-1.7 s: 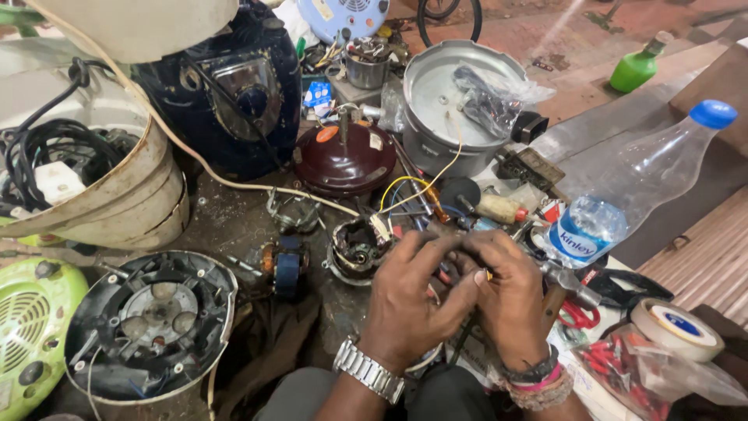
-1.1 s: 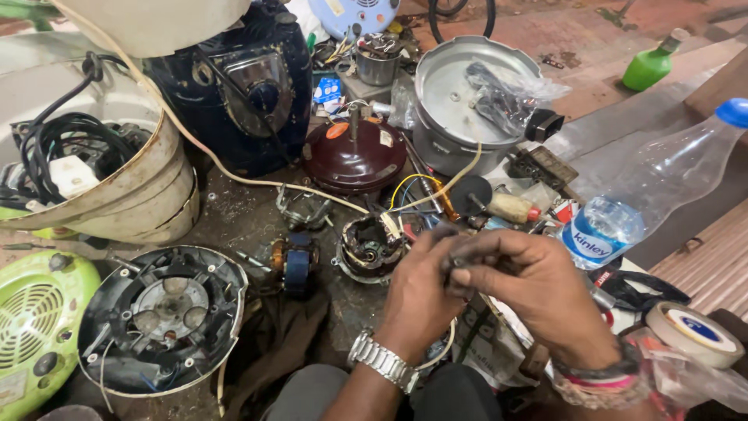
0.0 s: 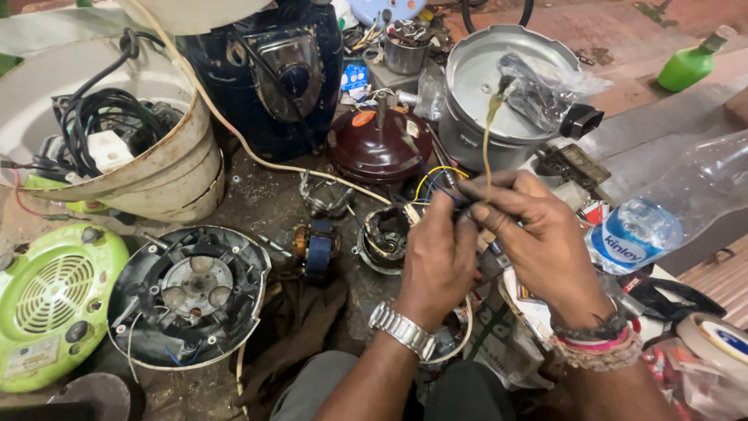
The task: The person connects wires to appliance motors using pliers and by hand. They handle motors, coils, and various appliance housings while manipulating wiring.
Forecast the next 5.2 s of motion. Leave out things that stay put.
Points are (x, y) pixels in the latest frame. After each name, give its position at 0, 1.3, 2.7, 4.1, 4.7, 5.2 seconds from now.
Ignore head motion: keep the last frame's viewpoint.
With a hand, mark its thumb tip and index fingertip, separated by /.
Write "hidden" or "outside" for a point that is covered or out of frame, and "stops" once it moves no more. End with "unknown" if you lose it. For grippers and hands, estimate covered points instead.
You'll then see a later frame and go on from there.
red-handled pliers: (482, 248) (482, 248) (482, 248) (465, 314) (445, 275) (454, 278)
cream and blue wires with black connector: (479, 196) (435, 222) (386, 213) (379, 207) (379, 203) (399, 217)
left hand: (468, 222)/(464, 210) (436, 222)/(437, 212) (416, 206)/(409, 205) (405, 219)/(407, 208) (403, 219)/(405, 210) (426, 230)/(417, 220)
right hand: (480, 214)/(467, 186) (445, 266)/(455, 241) (450, 288)/(452, 261) (461, 337)/(421, 331) (461, 290)/(412, 289) (462, 291)/(414, 288)

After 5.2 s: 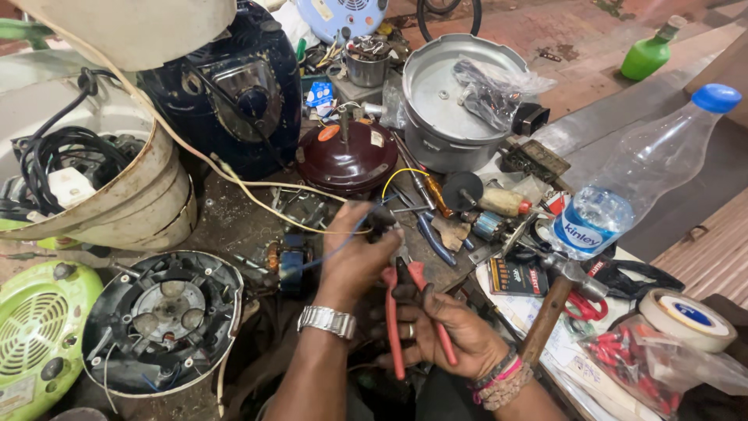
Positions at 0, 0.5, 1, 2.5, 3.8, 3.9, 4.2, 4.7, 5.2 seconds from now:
cream and blue wires with black connector: (368, 222) (363, 216) (357, 213) (376, 231) (395, 247) (392, 245) (411, 252) (372, 296) (372, 249)
left hand: (396, 233)/(387, 224) (393, 223)/(382, 215) (385, 217)/(377, 215) (402, 227)/(385, 236) (386, 235)/(385, 215) (397, 241)/(388, 220) (397, 243)/(397, 218) (339, 219)/(315, 196) (312, 233)/(274, 222)
right hand: (432, 290)/(389, 291) (435, 285)/(388, 289) (407, 281)/(383, 280) (412, 262)/(415, 247) (439, 298)/(438, 277) (389, 322)/(383, 297) (282, 313)/(279, 307) (297, 227)/(293, 212) (382, 227)/(383, 218)

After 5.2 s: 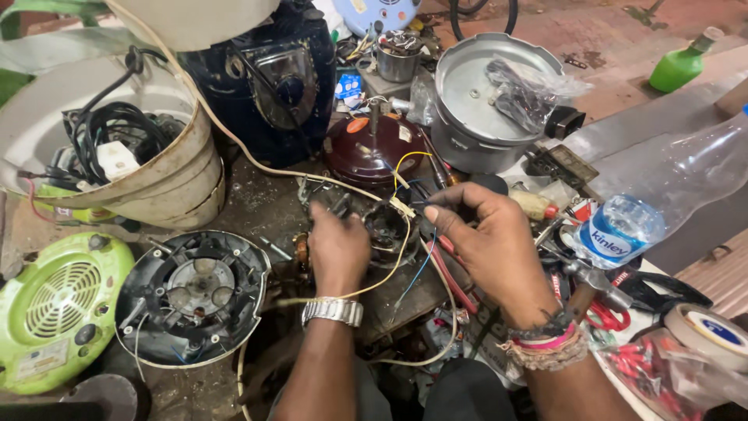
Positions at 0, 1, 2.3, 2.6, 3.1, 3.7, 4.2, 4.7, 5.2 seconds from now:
red-handled pliers: (446, 260) (446, 260) (446, 260) (446, 260) (446, 260) (446, 260) (446, 260) (446, 260) (453, 243)
cream and blue wires with black connector: (416, 234) (403, 215) (396, 213) (389, 214) (388, 218) (395, 220) (395, 223) (426, 237) (427, 274)
left hand: (352, 216)/(316, 204) (388, 204)/(370, 154) (377, 191)/(375, 178) (355, 178)/(352, 172) (373, 182)/(361, 171) (372, 183)/(369, 170) (383, 184)/(378, 175) (415, 217)/(423, 192) (422, 226)/(434, 198)
right hand: (429, 213)/(429, 206) (408, 202)/(410, 200) (413, 221)/(407, 222) (406, 224)/(402, 224) (403, 228)/(400, 229) (418, 227)/(408, 226) (412, 242)/(408, 241) (478, 255)/(484, 231) (464, 287)/(474, 268)

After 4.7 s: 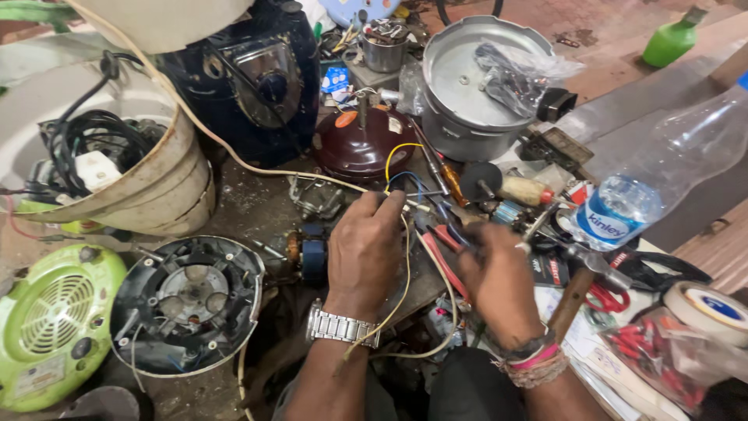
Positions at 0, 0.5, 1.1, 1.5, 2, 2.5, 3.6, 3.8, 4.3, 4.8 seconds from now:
red-handled pliers: (437, 246) (436, 242) (531, 267) (471, 311) (398, 294) (391, 262) (445, 268) stops
cream and blue wires with black connector: (404, 240) (407, 278) (457, 264) (367, 209) (344, 212) (345, 209) (395, 227) (423, 225) (432, 216) (435, 218)
left hand: (392, 219)/(398, 193) (399, 228)/(409, 198) (447, 261)/(450, 242) (360, 198)/(352, 189) (333, 192)/(334, 195) (334, 190)/(336, 196) (388, 210)/(382, 202) (420, 230)/(415, 219) (422, 224)/(419, 226) (423, 224)/(426, 222)
right hand: (462, 252)/(468, 228) (452, 285)/(462, 264) (542, 293)/(519, 295) (506, 345)/(473, 324) (430, 312)/(400, 316) (404, 282)/(374, 269) (442, 220)/(445, 181) (439, 218)/(431, 204) (458, 215)/(455, 197) (454, 229)/(445, 212)

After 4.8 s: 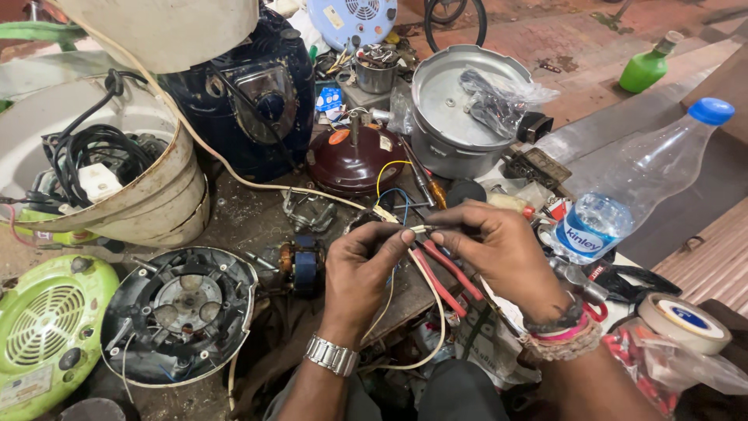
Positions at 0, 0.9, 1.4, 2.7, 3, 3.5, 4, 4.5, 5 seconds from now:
cream and blue wires with black connector: (421, 230) (422, 237) (432, 245) (235, 275) (239, 285) (273, 267) (311, 247) (417, 226) (393, 232)
left hand: (409, 236)/(412, 234) (407, 241)/(416, 238) (424, 245)/(438, 257) (447, 267)/(430, 227) (448, 269)/(432, 233) (448, 267)/(435, 236) (382, 235)/(387, 217) (414, 252)/(414, 244) (364, 220)/(363, 224)
right hand: (438, 241)/(430, 225) (445, 240)/(437, 216) (450, 242)/(454, 231) (248, 271)/(265, 261) (253, 277)/(265, 265) (238, 337)/(243, 332) (353, 237)/(336, 215) (436, 216)/(439, 202) (403, 249)/(408, 243)

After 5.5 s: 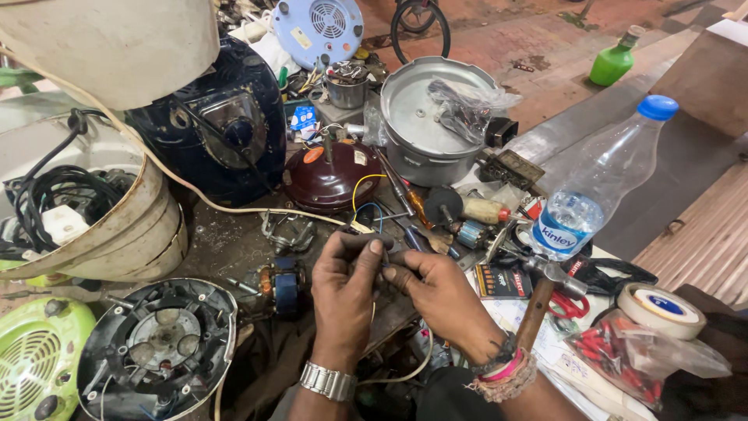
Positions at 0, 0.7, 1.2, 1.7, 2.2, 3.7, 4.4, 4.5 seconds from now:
cream and blue wires with black connector: (381, 263) (397, 267) (378, 261) (224, 323) hidden (454, 230) (435, 238) (435, 235)
left hand: (376, 244)/(377, 244) (387, 257)/(404, 250) (369, 243)/(369, 242) (344, 240)/(349, 242) (324, 231)/(323, 234) (427, 269)/(407, 221) (419, 270)/(415, 257) (419, 270)/(415, 256)
right hand: (385, 276)/(380, 277) (409, 276)/(398, 284) (381, 277)/(381, 274) (275, 311)/(278, 304) (203, 375)/(209, 369) (438, 251)/(435, 233) (454, 217)/(444, 219) (473, 205)/(463, 212)

